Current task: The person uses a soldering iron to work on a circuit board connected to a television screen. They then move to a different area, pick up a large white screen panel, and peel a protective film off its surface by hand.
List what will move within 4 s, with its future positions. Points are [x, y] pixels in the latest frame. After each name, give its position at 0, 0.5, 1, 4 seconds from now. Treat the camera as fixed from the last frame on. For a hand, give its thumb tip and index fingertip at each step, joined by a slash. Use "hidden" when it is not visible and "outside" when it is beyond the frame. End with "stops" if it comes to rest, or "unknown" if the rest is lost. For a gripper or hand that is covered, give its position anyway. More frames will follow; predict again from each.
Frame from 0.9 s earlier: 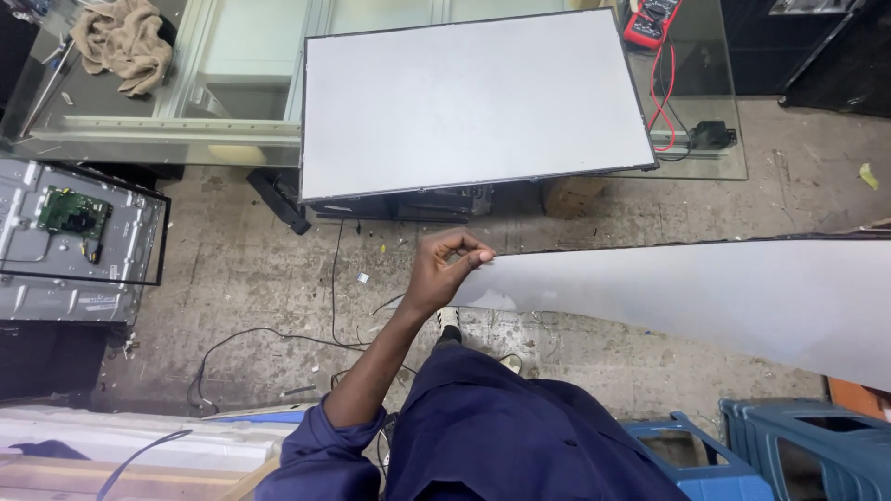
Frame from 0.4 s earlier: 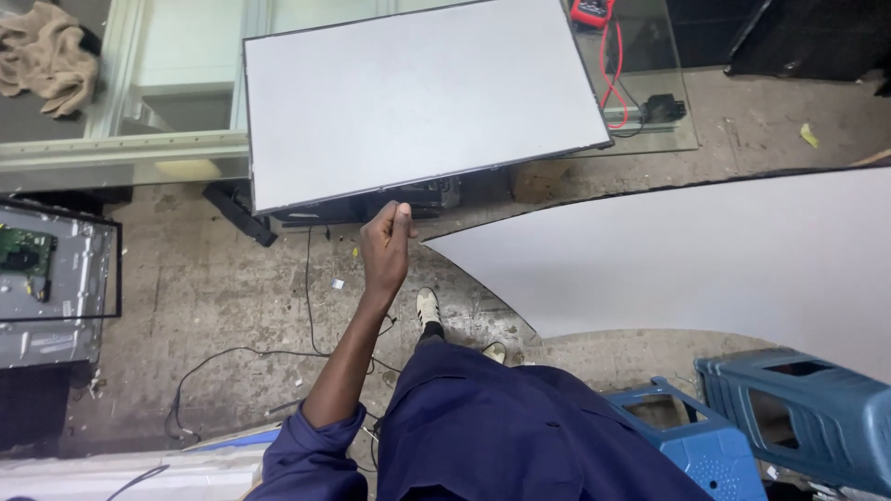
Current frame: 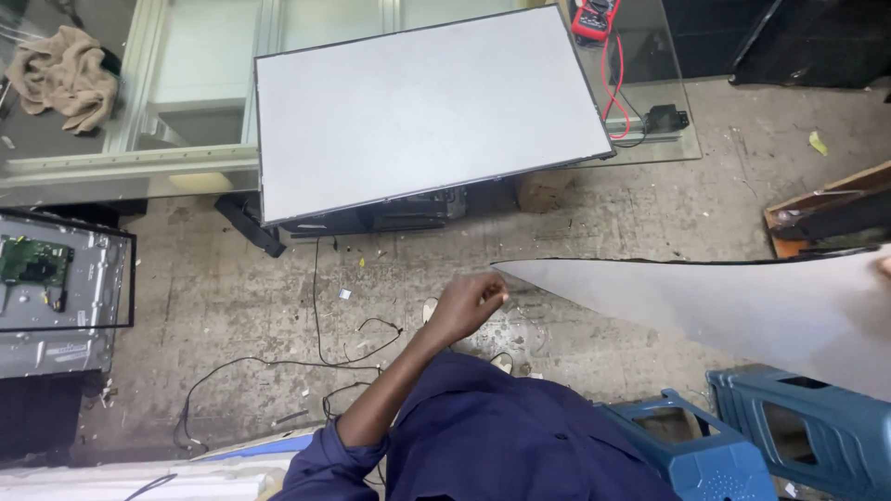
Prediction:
large flexible white sheet with black edge: [771, 339] [829, 378] [782, 474] outside
left hand: [504, 299]/[504, 293] [560, 294]/[557, 269] [581, 265]/[580, 304] outside

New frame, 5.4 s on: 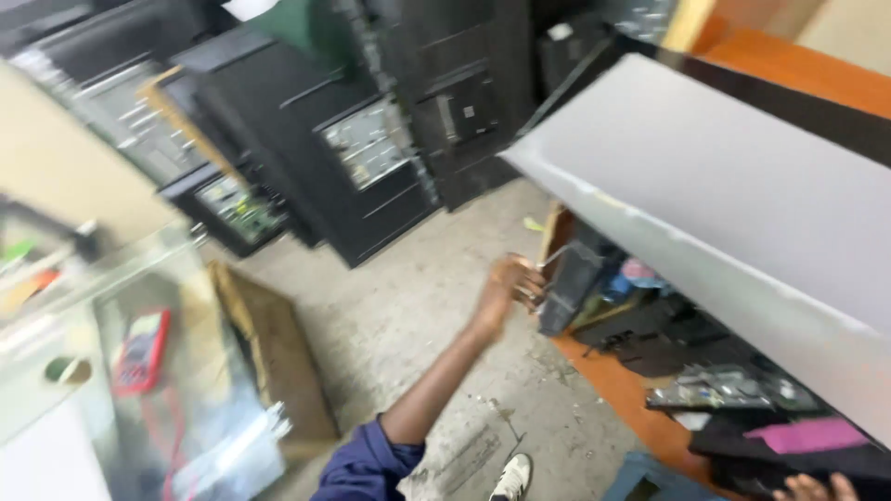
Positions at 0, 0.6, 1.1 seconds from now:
left hand: [521, 263]/[536, 269] outside outside
right hand: [831, 458]/[820, 436] outside outside

